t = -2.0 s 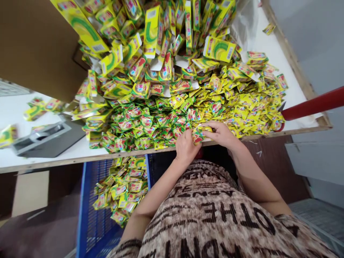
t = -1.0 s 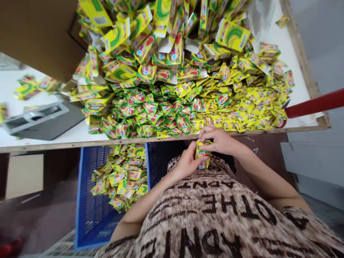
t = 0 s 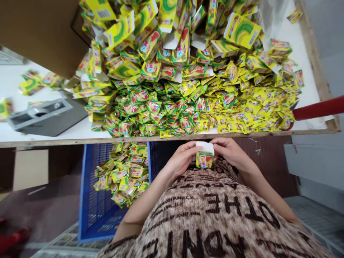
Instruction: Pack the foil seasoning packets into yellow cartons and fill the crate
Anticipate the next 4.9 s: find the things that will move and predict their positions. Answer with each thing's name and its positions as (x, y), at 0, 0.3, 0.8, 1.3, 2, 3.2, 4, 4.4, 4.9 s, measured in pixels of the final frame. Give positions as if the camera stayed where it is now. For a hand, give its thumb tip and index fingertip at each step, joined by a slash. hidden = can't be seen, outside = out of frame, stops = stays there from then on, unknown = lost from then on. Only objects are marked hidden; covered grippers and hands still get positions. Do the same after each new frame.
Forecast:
yellow carton: (204, 157) (206, 158) (204, 154) (204, 154) (196, 151) hidden hidden hidden hidden
yellow carton: (149, 44) (149, 44) (149, 44) (149, 44) (149, 44) (149, 44) (192, 111) (199, 126) (201, 153)
bunch of foil seasoning packets: hidden hidden hidden hidden hidden (188, 119) (216, 91) (207, 118) hidden
left hand: (201, 147)/(205, 145) (208, 150)/(205, 148) (204, 144)/(202, 142) (205, 144)/(203, 143) (196, 150)/(194, 142) (158, 106)/(160, 104) (195, 120)/(192, 116) (202, 129)/(199, 127) (207, 156)/(204, 145)
right hand: (211, 148)/(209, 148) (208, 151)/(209, 149) (210, 143)/(205, 141) (208, 144)/(206, 144) (211, 137)/(204, 137) (192, 127)/(184, 125) (210, 98)/(212, 92) (208, 120)/(204, 119) (201, 151)/(199, 150)

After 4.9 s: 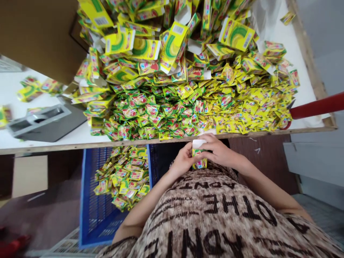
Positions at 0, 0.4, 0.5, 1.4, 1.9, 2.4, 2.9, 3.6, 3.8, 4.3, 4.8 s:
yellow carton: (200, 156) (202, 157) (202, 158) (200, 156) (153, 155) hidden hidden hidden hidden hidden hidden
yellow carton: (174, 45) (174, 45) (174, 45) (174, 45) (174, 45) (174, 45) (174, 45) (174, 45) (174, 45) (169, 36) (202, 152)
bunch of foil seasoning packets: hidden hidden hidden hidden (222, 118) (220, 114) (201, 118) (199, 129) (200, 124) (211, 126) (204, 135)
left hand: (206, 158)/(202, 146) (198, 146)/(204, 146) (201, 147)/(201, 144) (201, 156)/(199, 151) (145, 151)/(143, 146) (112, 171)/(106, 173) (173, 134)/(172, 127) (199, 129)/(196, 126) (198, 122)/(199, 123) (170, 50)/(166, 41) (206, 152)/(203, 132)
right hand: (200, 152)/(198, 152) (206, 147)/(207, 146) (204, 148)/(202, 144) (203, 153)/(202, 153) (220, 123)/(217, 117) (214, 116)/(215, 112) (197, 121)/(201, 116) (198, 132)/(202, 131) (199, 127)/(207, 130) (206, 127)/(212, 130) (204, 139)/(202, 132)

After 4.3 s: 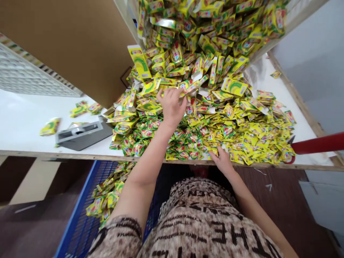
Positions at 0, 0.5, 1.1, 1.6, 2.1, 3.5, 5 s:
yellow carton: (187, 88) (205, 176) (209, 181) (209, 182) (207, 178) (204, 181) hidden
bunch of foil seasoning packets: (214, 151) (207, 159) (213, 170) hidden hidden hidden hidden
left hand: (187, 96)/(185, 91) (208, 176)/(206, 156) (214, 184)/(211, 176) (215, 183)/(213, 176) (210, 178)/(210, 170) (207, 175)/(205, 174) (195, 120)/(185, 108)
right hand: (210, 152)/(215, 155) (207, 162)/(206, 156) (211, 172)/(215, 176) (207, 175)/(209, 178) (213, 174)/(210, 174) (209, 175)/(206, 173) (225, 157)/(224, 155)

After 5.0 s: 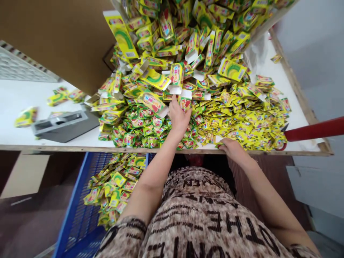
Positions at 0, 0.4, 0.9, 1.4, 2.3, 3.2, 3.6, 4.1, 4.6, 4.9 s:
yellow carton: (185, 102) (202, 136) (202, 160) (199, 167) (196, 170) hidden hidden hidden hidden hidden
bunch of foil seasoning packets: (219, 144) (211, 130) (205, 145) hidden hidden hidden hidden hidden hidden hidden
bunch of foil seasoning packets: hidden hidden hidden hidden hidden (208, 141) (213, 141) (197, 137) (198, 138) (194, 136)
left hand: (189, 108)/(177, 94) (202, 143)/(199, 126) (207, 163)/(202, 156) (198, 157)/(202, 158) (198, 167)/(197, 163) (164, 149)/(165, 146) (192, 143)/(196, 134) (189, 139)/(192, 131) (192, 136)/(186, 130) (193, 137)/(188, 129)
right hand: (220, 145)/(219, 144) (208, 128)/(208, 125) (204, 152)/(205, 152) (203, 158)/(204, 157) (202, 165)/(199, 164) (206, 145)/(203, 138) (213, 145)/(212, 141) (197, 135)/(203, 134) (200, 137)/(204, 138) (196, 136)/(200, 137)

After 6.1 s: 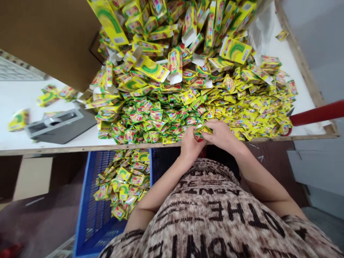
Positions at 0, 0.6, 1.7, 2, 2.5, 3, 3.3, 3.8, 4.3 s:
yellow carton: (198, 134) (204, 161) (203, 161) (202, 161) (198, 159) hidden hidden hidden hidden
bunch of foil seasoning packets: hidden hidden hidden hidden hidden (226, 125) (200, 132) (200, 132) (193, 134)
left hand: (205, 138)/(199, 131) (210, 160)/(207, 151) (201, 150)/(200, 147) (202, 149)/(202, 145) (201, 157)/(197, 151) (120, 181)/(109, 189) (119, 163)/(114, 163) (195, 133)/(200, 133) (156, 62)/(158, 62)
right hand: (204, 133)/(206, 136) (201, 153)/(203, 154) (207, 148)/(203, 148) (205, 149)/(204, 149) (215, 141)/(212, 141) (224, 128)/(224, 129) (203, 133)/(200, 138) (200, 132)/(201, 128) (192, 138)/(193, 134)

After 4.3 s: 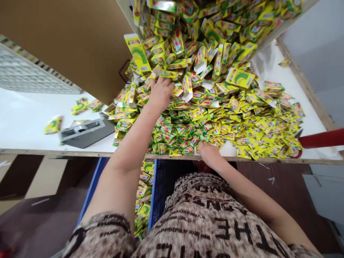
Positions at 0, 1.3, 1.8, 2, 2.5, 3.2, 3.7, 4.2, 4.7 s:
yellow carton: (171, 87) (210, 174) (208, 175) (208, 177) (207, 175) (207, 180) hidden hidden hidden
bunch of foil seasoning packets: (199, 148) (215, 160) hidden hidden hidden hidden hidden hidden hidden
left hand: (172, 87)/(173, 86) (215, 176)/(213, 169) (214, 175)/(213, 168) (214, 177)/(212, 168) (206, 166)/(206, 163) (211, 177)/(209, 170) unknown
right hand: (198, 152)/(199, 149) (211, 163)/(208, 159) (208, 165)/(208, 167) (209, 174)/(208, 171) (210, 165)/(208, 163) (213, 172)/(210, 172) (216, 146)/(222, 144) (204, 149)/(203, 151) (212, 152)/(210, 148)

